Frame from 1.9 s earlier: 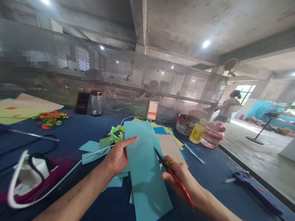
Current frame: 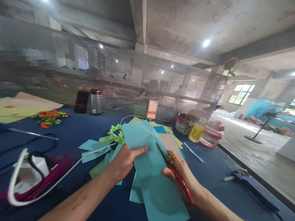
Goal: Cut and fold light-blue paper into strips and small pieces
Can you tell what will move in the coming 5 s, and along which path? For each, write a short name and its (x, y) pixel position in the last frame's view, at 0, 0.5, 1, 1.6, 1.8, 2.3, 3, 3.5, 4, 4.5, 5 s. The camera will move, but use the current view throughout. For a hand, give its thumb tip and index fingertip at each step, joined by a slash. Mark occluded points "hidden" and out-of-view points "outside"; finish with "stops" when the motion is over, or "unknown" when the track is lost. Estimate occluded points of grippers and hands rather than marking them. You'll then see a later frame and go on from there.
long light-blue paper sheet: (154, 169) (153, 171) (154, 171) (154, 171) (155, 173) (156, 171) (153, 172) (153, 172) (154, 173) stops
left hand: (152, 145)/(150, 137) (151, 147)/(150, 140) (154, 150)/(153, 142) (155, 152)/(155, 144) (157, 155)/(158, 145) (152, 147)/(156, 144) (150, 146)/(151, 139) (153, 148)/(151, 141) (154, 149)/(153, 141) (153, 150)/(153, 143) (156, 154)/(157, 147)
right hand: (163, 168)/(159, 155) (163, 171)/(162, 149) (164, 168)/(161, 151) (164, 171)/(163, 147) (166, 168)/(163, 147) stops

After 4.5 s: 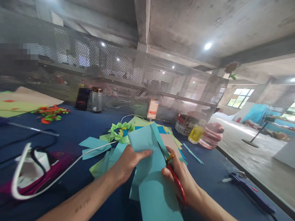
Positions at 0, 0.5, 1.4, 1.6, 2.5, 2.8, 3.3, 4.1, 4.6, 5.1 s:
red and yellow scissors: (171, 169) (172, 169) (173, 167) (173, 168) (174, 167) (174, 166) (175, 164) (176, 164) (181, 157) (199, 149)
long light-blue paper sheet: (153, 173) (155, 174) (155, 175) (155, 178) (157, 178) (158, 179) (159, 181) (160, 184) (154, 181) (149, 181)
thin light-blue paper strip: hidden (188, 160) (188, 160) (188, 160) (188, 160) (188, 160) (188, 160) (188, 160) (198, 157) (190, 153)
left hand: (155, 150)/(154, 142) (158, 153)/(157, 147) (160, 157)/(160, 149) (159, 157)/(160, 149) (164, 163)/(163, 153) (164, 164)/(163, 153) (166, 167)/(166, 156) (169, 171)/(168, 158) (159, 157)/(158, 153) (153, 152)/(151, 151)

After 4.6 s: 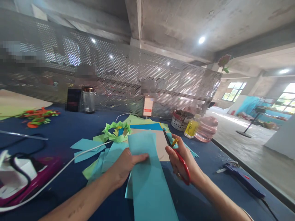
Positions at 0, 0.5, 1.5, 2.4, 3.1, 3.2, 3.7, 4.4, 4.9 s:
red and yellow scissors: (176, 152) (194, 143) (206, 138) (171, 152) (172, 157) (172, 157) hidden hidden hidden
long light-blue paper sheet: (149, 178) (144, 178) (144, 180) (143, 177) (147, 175) (150, 173) (161, 149) (159, 163) (158, 165)
thin light-blue paper strip: (190, 151) (184, 148) (187, 144) (204, 143) stops
left hand: (153, 154)/(153, 150) (148, 149)/(146, 148) (149, 152)/(147, 150) (149, 151)/(147, 150) (146, 148)/(148, 146) (144, 145)/(147, 142) (139, 136)/(141, 135) (142, 147)/(141, 143) (143, 151)/(143, 142)
right hand: (167, 145)/(168, 137) (189, 139)/(196, 133) (209, 133)/(211, 125) (172, 152)/(171, 147) (179, 143)/(180, 142) (177, 139)/(176, 135) (162, 143)/(160, 147) (161, 150)/(160, 143) (166, 146)/(163, 142)

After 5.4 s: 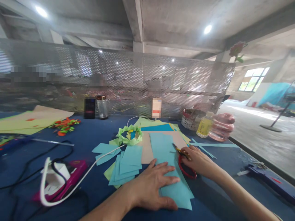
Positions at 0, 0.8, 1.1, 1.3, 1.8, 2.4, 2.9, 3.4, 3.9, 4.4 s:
red and yellow scissors: (184, 160) (204, 159) stops
long light-blue paper sheet: (170, 167) (170, 170) (170, 167) (170, 161) (170, 162) (171, 164) (171, 164) (170, 164) (170, 155) (174, 147)
small light-blue paper piece: (132, 157) (134, 159) (140, 163) (153, 162) (155, 167) (147, 173) (132, 170) (131, 173) (132, 171) (165, 164)
left hand: (177, 212)/(181, 177) (137, 154)/(130, 154) (136, 152)/(134, 150) (136, 145)/(137, 149) (161, 180)/(160, 151) (152, 171)/(151, 155) (130, 163)/(134, 153) (129, 168)/(137, 156) (136, 151)/(135, 152) (159, 151)/(151, 154)
right hand: (184, 157)/(182, 153) (171, 163)/(172, 150) (172, 163)/(171, 148) (174, 158)/(172, 150) (172, 159)/(175, 163) (173, 160)/(176, 164) (172, 159)/(179, 163) (173, 159)/(178, 164) (174, 152)/(177, 157) (179, 145)/(181, 150)

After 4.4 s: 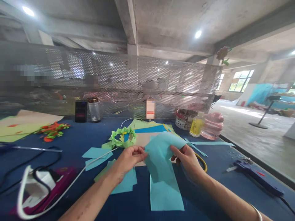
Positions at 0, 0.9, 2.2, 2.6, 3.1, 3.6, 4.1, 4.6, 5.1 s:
long light-blue paper sheet: (165, 147) (162, 149) (157, 143) (163, 145) (166, 148) (167, 148) (168, 147) (169, 149) (160, 146)
small light-blue paper piece: (156, 165) (151, 160) (146, 156) (152, 162) (153, 163) (154, 163) (154, 163) (154, 164) (147, 156)
left hand: (149, 152)/(143, 156) (144, 146)/(139, 149) (151, 148)/(154, 146) (156, 155)/(159, 154) (156, 156)/(161, 154) (156, 155)/(161, 154) (157, 155)/(161, 156) (158, 157)/(162, 157) (150, 149)/(154, 146)
right hand: (170, 145)/(173, 150) (165, 149)/(169, 161) (159, 156)/(163, 161) (161, 157)/(164, 161) (162, 154)/(164, 158) (162, 155)/(164, 158) (161, 155)/(164, 159) (161, 156)/(164, 160) (164, 150)/(169, 170)

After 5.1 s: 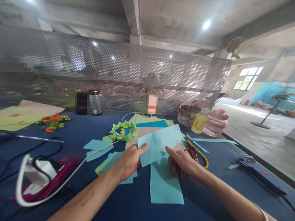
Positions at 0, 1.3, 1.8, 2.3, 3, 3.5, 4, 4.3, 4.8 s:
red and yellow scissors: (196, 153) hidden (179, 150) (177, 158) (174, 159) stops
long light-blue paper sheet: (162, 141) (160, 128) (156, 120) (162, 116) (169, 121) stops
small light-blue paper piece: (148, 150) (141, 141) (137, 135) (139, 134) (146, 140) stops
left hand: (152, 143)/(155, 141) (146, 137)/(147, 136) (139, 130)/(142, 130) (140, 129)/(146, 132) (147, 134)/(150, 134) (147, 134)/(151, 135) stops

